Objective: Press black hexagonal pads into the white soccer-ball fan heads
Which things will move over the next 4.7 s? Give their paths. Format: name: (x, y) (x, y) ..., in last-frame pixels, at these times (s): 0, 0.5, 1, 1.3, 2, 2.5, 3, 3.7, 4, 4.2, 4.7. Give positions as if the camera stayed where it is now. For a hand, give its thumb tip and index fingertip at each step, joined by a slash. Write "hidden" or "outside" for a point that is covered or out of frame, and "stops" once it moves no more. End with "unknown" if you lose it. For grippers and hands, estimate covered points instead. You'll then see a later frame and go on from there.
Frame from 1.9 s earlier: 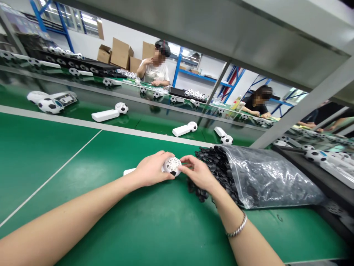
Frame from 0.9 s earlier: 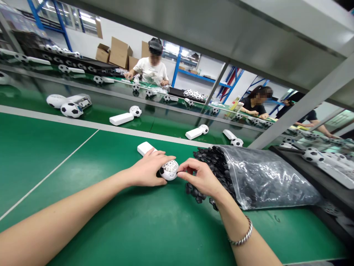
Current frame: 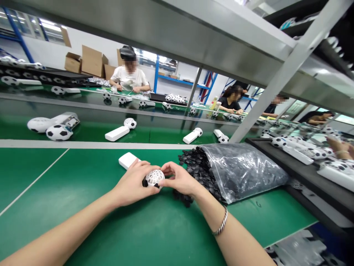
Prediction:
white soccer-ball handheld fan: (147, 173) (151, 170) (147, 175) (146, 177) (151, 174) (155, 175) (151, 172) (147, 178) stops
black hexagonal pad: hidden hidden (173, 168) (164, 171) (155, 189) hidden hidden hidden hidden hidden hidden
black hexagonal pad: hidden hidden hidden hidden hidden hidden (181, 161) (163, 171) (159, 175) (161, 174) (154, 182)
left hand: (159, 189)/(161, 170) (159, 190)/(161, 169) (158, 195)/(162, 177) (157, 201)/(160, 173) (158, 196)/(161, 175) (161, 196)/(162, 177) (154, 183)/(153, 168) (149, 188)/(154, 169) stops
right hand: (161, 179)/(164, 170) (183, 172)/(185, 169) (173, 171)/(168, 167) (167, 174)/(164, 174) (155, 192)/(162, 186) (183, 163)/(181, 161) (181, 164)/(182, 162) (165, 172)/(162, 171) (163, 177)/(157, 175) (165, 174)/(161, 171) (156, 182)/(158, 181)

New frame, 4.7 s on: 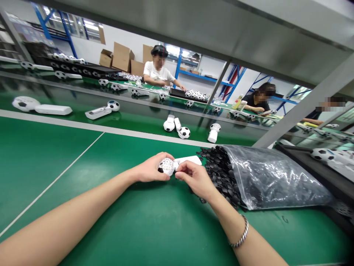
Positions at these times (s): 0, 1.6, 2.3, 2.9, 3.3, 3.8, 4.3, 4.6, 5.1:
white soccer-ball handheld fan: (175, 165) hidden (183, 125) stops
white soccer-ball handheld fan: (169, 123) (194, 123) (152, 169) (164, 169) (166, 168) (166, 169) (169, 168) (165, 167) (167, 165)
black hexagonal pad: hidden hidden hidden (190, 160) (185, 166) (174, 174) (175, 173) (172, 170) (168, 172)
left hand: (169, 178)/(174, 161) (193, 133)/(197, 128) (138, 188)/(156, 166) (176, 181)/(175, 158) (176, 178)/(175, 156) (176, 178)/(178, 155) (175, 177)/(180, 159) (168, 172)/(172, 155) (161, 168)/(179, 158)

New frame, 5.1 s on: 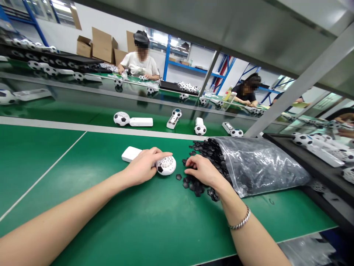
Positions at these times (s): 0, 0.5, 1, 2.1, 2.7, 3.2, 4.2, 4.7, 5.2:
black hexagonal pad: (179, 177) (174, 174) (176, 175) (178, 163) (175, 163) (168, 169) (167, 169) (160, 172) (156, 171)
left hand: (152, 165)/(171, 154) (151, 161)/(169, 150) (152, 163)/(170, 153) (165, 177)/(167, 152) (170, 175)/(167, 153) (170, 173)/(167, 154) (169, 171)/(167, 156) (166, 178)/(169, 157) (168, 177)/(169, 157)
right hand: (186, 172)/(186, 169) (174, 174)/(174, 169) (177, 173)/(178, 170) (178, 166)/(178, 165) (176, 165)/(176, 165) (169, 169)/(172, 169) (169, 167)/(175, 168) (186, 163)/(184, 161) (180, 160)/(179, 159)

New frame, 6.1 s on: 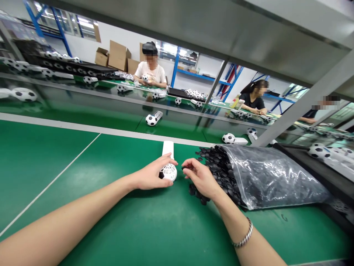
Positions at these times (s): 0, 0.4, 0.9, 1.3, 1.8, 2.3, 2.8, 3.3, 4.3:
white soccer-ball handheld fan: (168, 163) (169, 163) (168, 163) (170, 163) (176, 165) stops
black hexagonal pad: (183, 168) (178, 174) (172, 176) (174, 175) hidden hidden hidden hidden hidden
black hexagonal pad: hidden hidden hidden hidden (192, 171) (189, 168) (178, 173) (172, 177) (170, 175)
right hand: (185, 169)/(182, 167) (180, 173)/(179, 174) (173, 175)/(177, 175) (182, 169)/(185, 168) (195, 172)/(193, 172) (191, 170)/(188, 168) (180, 173)/(178, 175) (176, 176)/(174, 176) (173, 174)/(173, 174)

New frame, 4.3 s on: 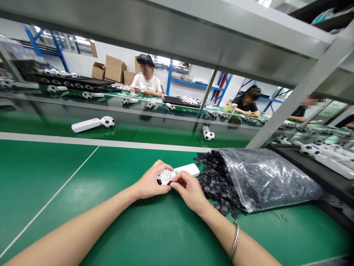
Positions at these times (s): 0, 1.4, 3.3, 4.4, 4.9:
white soccer-ball handheld fan: (175, 175) (202, 128) stops
left hand: (168, 185)/(174, 171) (167, 138)/(165, 128) (163, 181)/(163, 170) (167, 189)/(164, 173) (167, 190)/(165, 171)
right hand: (172, 182)/(173, 182) (181, 182)/(178, 181) (181, 183)/(180, 180) unknown

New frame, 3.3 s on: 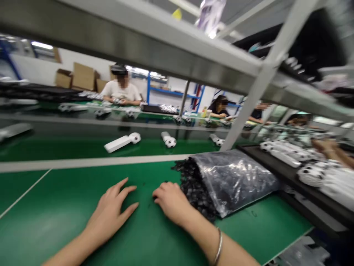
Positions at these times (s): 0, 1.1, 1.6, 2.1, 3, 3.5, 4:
left hand: (136, 203)/(136, 189) (140, 212)/(137, 192) (140, 213)/(137, 190) (142, 221)/(143, 195) unknown

